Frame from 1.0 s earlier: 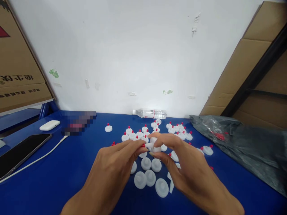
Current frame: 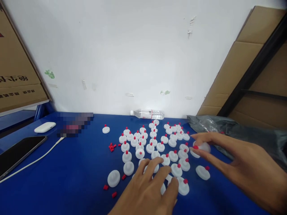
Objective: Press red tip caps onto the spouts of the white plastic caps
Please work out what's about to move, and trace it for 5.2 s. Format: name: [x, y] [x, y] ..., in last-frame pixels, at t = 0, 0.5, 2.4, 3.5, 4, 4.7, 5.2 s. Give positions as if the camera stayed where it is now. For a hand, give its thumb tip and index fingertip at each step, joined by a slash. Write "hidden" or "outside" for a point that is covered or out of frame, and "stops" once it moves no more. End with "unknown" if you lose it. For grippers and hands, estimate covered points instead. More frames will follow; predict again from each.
white plastic spout cap: [202, 148] [194, 177] hidden hidden hidden hidden hidden
white plastic spout cap: [170, 179] [170, 179] [166, 153] [160, 147] [158, 148] [155, 148] [151, 149]
red tip cap: [196, 147] [194, 171] hidden hidden hidden hidden hidden
left hand: [172, 187]/[175, 179] [171, 187]/[170, 188] [105, 151]/[111, 151] unknown
right hand: [197, 147]/[193, 143] [195, 172]/[191, 174] [168, 154]/[160, 156] [159, 151]/[155, 144] [158, 154]/[153, 144] [157, 153]/[153, 146] [152, 157]/[151, 148]

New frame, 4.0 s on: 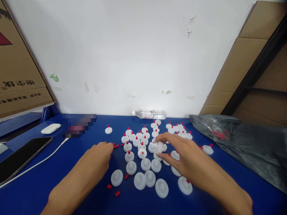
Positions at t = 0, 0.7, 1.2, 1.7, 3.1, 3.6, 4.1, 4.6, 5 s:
white plastic spout cap: [160, 148] [157, 148] [153, 148] [154, 147] [151, 151] [148, 149] [190, 131] [180, 130] [174, 132]
red tip cap: hidden [129, 143] hidden hidden [139, 150] [139, 148] [184, 121] [181, 121] [177, 124]
right hand: [160, 154]/[155, 144] [159, 153]/[155, 146] [154, 156]/[153, 148] [155, 153]/[161, 154] [155, 157]/[156, 166] [151, 160]/[152, 160] [189, 136]/[182, 128] [187, 141]/[176, 125] [183, 140]/[171, 127]

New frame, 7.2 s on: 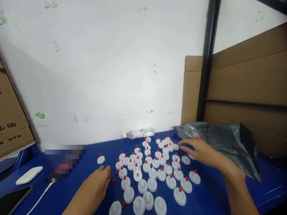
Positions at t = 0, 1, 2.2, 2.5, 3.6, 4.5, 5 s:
white plastic spout cap: [160, 206] [160, 206] [159, 201] [159, 166] [144, 170] [139, 172] [174, 147]
red tip cap: hidden hidden hidden [132, 170] [137, 166] [134, 168] [172, 143]
left hand: [104, 175]/[108, 181] [105, 174]/[107, 178] [123, 175]/[127, 177] [128, 173]/[133, 172] [125, 176]/[138, 171] [123, 175]/[132, 181] unknown
right hand: [181, 145]/[178, 146] [179, 142]/[176, 144] [163, 202]/[158, 197] [158, 172]/[154, 172] [148, 181]/[132, 164] [143, 178]/[129, 163] [169, 143]/[171, 144]

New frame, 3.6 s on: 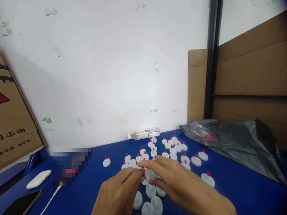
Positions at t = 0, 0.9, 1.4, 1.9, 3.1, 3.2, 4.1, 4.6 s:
white plastic spout cap: [152, 173] [146, 176] [182, 148] [189, 150] [180, 149] stops
white plastic spout cap: [124, 214] [124, 214] [124, 214] [124, 214] [141, 178] [145, 178] [152, 162] [146, 181]
red tip cap: [143, 170] [140, 171] [180, 143] [189, 145] [180, 144] stops
red tip cap: [131, 211] [131, 211] [131, 211] [131, 211] [131, 211] [131, 211] [129, 201] [135, 182]
left hand: [132, 180]/[145, 175] [130, 179]/[139, 185] unknown
right hand: [156, 185]/[138, 167] [151, 182]/[135, 166] [177, 144]/[178, 145] [192, 146]/[189, 149] [152, 181]/[146, 154] [144, 201]/[137, 166] [149, 171]/[146, 159] [144, 192]/[137, 178]

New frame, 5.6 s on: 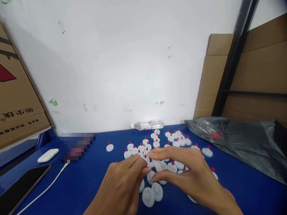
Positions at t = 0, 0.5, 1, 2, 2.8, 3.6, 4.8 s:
white plastic spout cap: [159, 165] [168, 167] [173, 191] stops
white plastic spout cap: [148, 196] [148, 196] [147, 192] [159, 157] [156, 159] [156, 165] [100, 194]
red tip cap: [146, 167] [163, 168] [174, 185] stops
left hand: [140, 168]/[145, 181] [146, 185]/[149, 183] [136, 185]/[141, 195] [116, 200]/[126, 203] [140, 160]/[145, 156] [142, 162]/[146, 175] [96, 184]/[94, 194]
right hand: [151, 178]/[151, 160] [163, 176]/[159, 166] [176, 192]/[169, 185] [154, 162]/[153, 155] [152, 168]/[150, 154] [152, 173]/[155, 162] [162, 194]/[158, 195]

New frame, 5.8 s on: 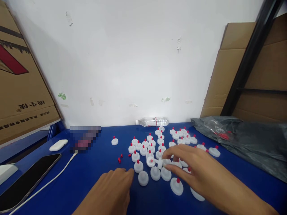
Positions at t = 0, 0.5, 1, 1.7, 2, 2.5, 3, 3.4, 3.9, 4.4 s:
white plastic spout cap: [161, 164] [161, 163] [153, 155] [158, 160] [162, 164] [124, 154] [113, 171] hidden hidden hidden
white plastic spout cap: [166, 174] [166, 174] [166, 174] [166, 174] [166, 174] [166, 174] [166, 174] [166, 177] [160, 156] [158, 157]
red tip cap: hidden hidden [147, 149] [145, 156] [148, 162] [120, 161] hidden hidden hidden hidden
left hand: [120, 188]/[128, 195] [128, 178]/[134, 186] [141, 151]/[147, 149] [147, 155]/[147, 172] [150, 160]/[149, 180] [124, 148]/[122, 152] [110, 160]/[111, 166] [114, 173]/[121, 173] [124, 160]/[129, 167] [138, 158]/[153, 158]
right hand: [166, 167]/[162, 163] [166, 167]/[158, 162] [155, 160]/[152, 144] [158, 169]/[161, 157] [163, 173]/[168, 172] [163, 163]/[159, 154] [169, 173]/[169, 172] [168, 182]/[165, 176] [159, 160]/[157, 153] [155, 163]/[152, 150]

